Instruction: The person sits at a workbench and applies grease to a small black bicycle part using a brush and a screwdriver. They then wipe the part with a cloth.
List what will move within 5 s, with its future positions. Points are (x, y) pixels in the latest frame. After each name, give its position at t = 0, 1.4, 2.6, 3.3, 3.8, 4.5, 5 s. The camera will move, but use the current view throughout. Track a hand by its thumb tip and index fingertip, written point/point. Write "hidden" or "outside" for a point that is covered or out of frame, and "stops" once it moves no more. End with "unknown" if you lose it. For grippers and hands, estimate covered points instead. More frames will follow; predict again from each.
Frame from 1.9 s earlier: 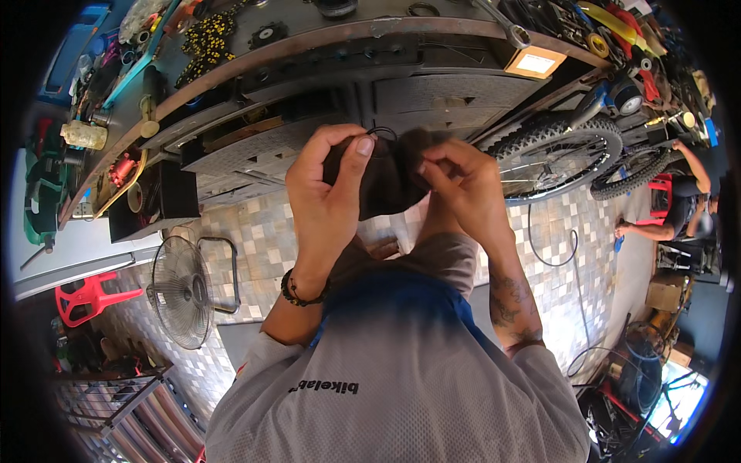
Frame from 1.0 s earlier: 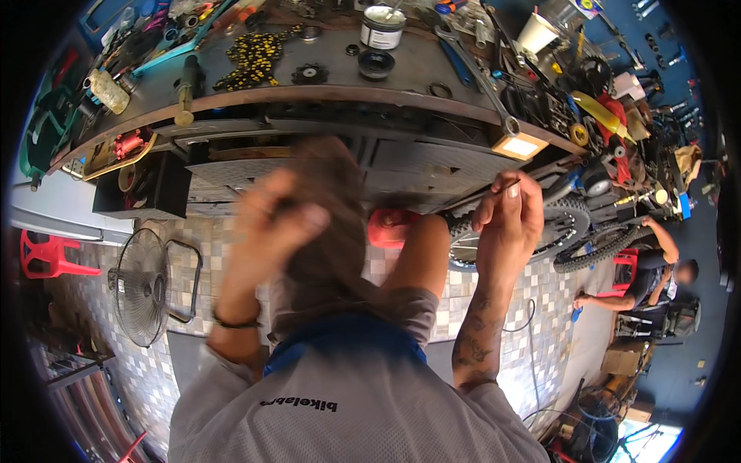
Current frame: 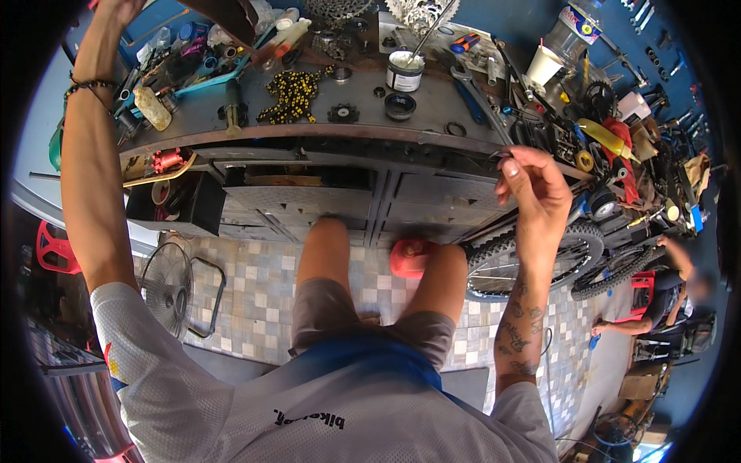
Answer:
brown cloth rag: (226, 16) (225, 54) (225, 54) (225, 54) (225, 54) hidden hidden
small metal bearing ring: (504, 155) (464, 110) (405, 97) (400, 103) (400, 101) hidden hidden
right hand: (507, 162)/(506, 150) (467, 112)/(453, 103) (411, 95)/(407, 88) (420, 122)/(411, 103) (426, 124)/(410, 109) unknown

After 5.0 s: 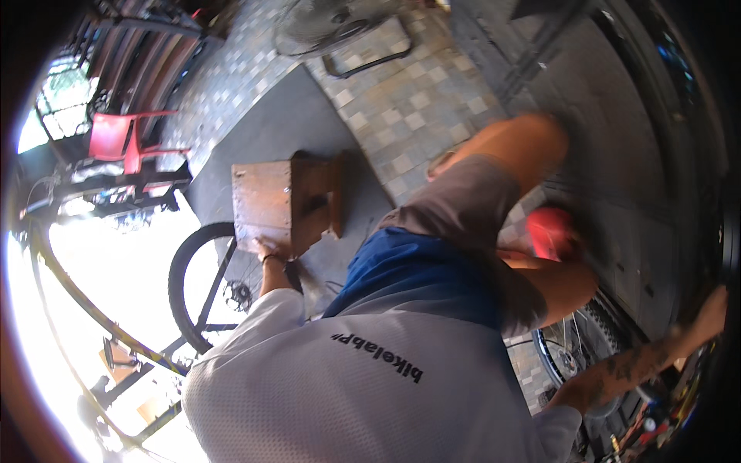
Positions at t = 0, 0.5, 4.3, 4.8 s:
square-topped light wooden stool: (276, 206) (275, 204) (439, 113) (433, 111)
left hand: (251, 234)/(272, 240) (291, 190)/(289, 187) (523, 96)/(512, 90) (411, 95)/(391, 79)

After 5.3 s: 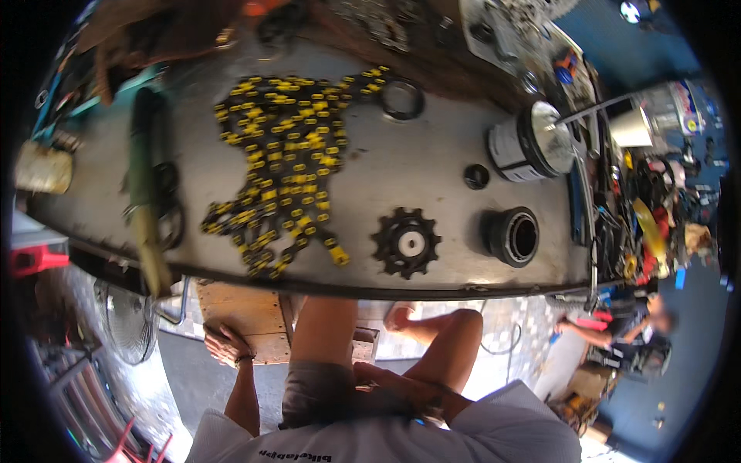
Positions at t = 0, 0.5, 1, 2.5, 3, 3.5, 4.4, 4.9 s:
black round bearing cup: (511, 235) (511, 235) (511, 235) (254, 315) (256, 323) (256, 323) (252, 307) (253, 313)
square-topped light wooden stool: (245, 321) (241, 306) (241, 294) (254, 336) stops
hammer with dark handle: hidden hidden hidden hidden hidden outside (230, 341) (242, 343)
narrow dark wooden stool: (364, 344) (358, 360) (355, 375) hidden hidden hidden (338, 393) (338, 393)
left hand: (219, 325)/(202, 326) (216, 324)/(198, 326) (218, 309)/(199, 308) (262, 302)/(249, 289) (263, 326)/(243, 312) (201, 428)/(185, 406) (237, 346)/(237, 344) (248, 347)/(246, 345)
right hand: (356, 388)/(357, 386) (358, 398)/(358, 395) (357, 391)/(354, 384) (460, 374)/(463, 363) unknown

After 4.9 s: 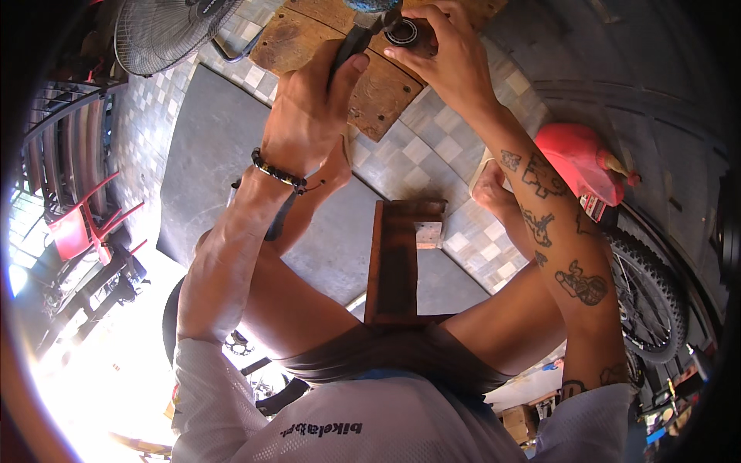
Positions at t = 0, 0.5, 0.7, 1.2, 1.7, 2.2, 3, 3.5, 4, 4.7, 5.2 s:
hammer with dark handle: (350, 49) (353, 51) (351, 42) (356, 42) (362, 44) (353, 51) (352, 36) (359, 43) (359, 42) (363, 51) (330, 29)
left hand: (360, 57)/(348, 62) (361, 64)/(351, 66) (358, 54)/(351, 57) (367, 53)/(355, 58) (375, 55)/(359, 64) (364, 61)/(357, 59) (360, 50)/(351, 60) (369, 52)/(355, 55) (366, 55)/(357, 56) (372, 63)/(362, 67) (340, 38)/(339, 43)

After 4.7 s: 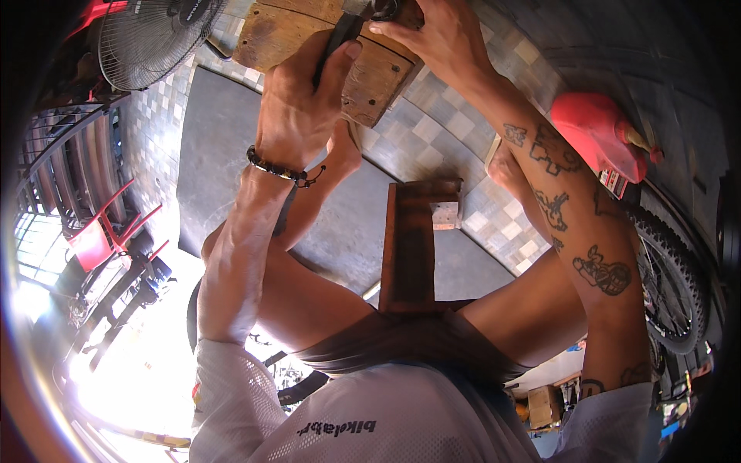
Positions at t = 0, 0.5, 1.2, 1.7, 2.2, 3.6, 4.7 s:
black round bearing cup: (384, 8) (381, 7) (383, 8) (387, 7) (387, 7) (382, 6) (329, 11)
hammer with dark handle: (342, 35) (303, 18) (336, 29) (347, 33) (345, 33) outside outside
left hand: (351, 46)/(345, 51) (312, 25)/(316, 30) (343, 39)/(346, 46) (358, 44)/(350, 53) (357, 42)/(349, 50) (323, 23)/(315, 2) (281, 6)/outside
right hand: (380, 24)/outside (379, 26)/outside (378, 25)/outside (378, 24)/outside (379, 24)/outside (394, 28)/outside (342, 37)/outside

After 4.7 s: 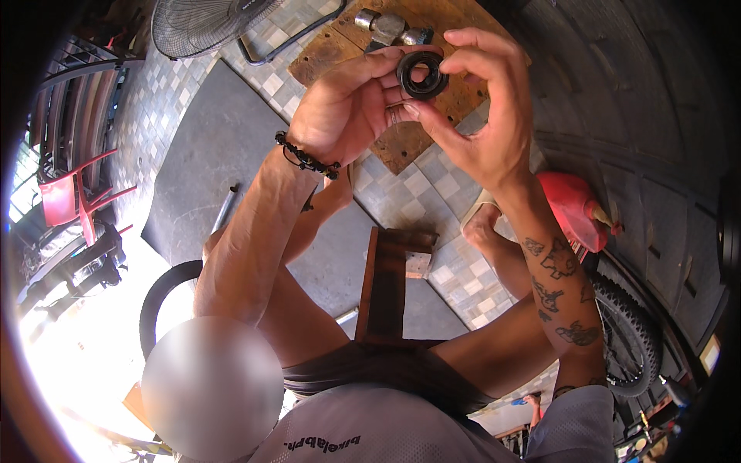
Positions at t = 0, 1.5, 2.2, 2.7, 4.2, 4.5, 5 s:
black round bearing cup: (421, 75) (414, 61) (416, 51) stops
left hand: (384, 51)/(425, 54) (374, 47)/(414, 40) (388, 58)/(407, 20) (385, 55)/(404, 17) (387, 51)/(404, 28) (402, 67)/(405, 28) (366, 40)/(402, 25)
right hand: (422, 99)/(439, 62) (426, 87)/(448, 58) (403, 92)/(415, 67) (455, 63)/(414, 53) (461, 67)/(427, 63) (487, 56)/(431, 61) (487, 47)/(455, 37)

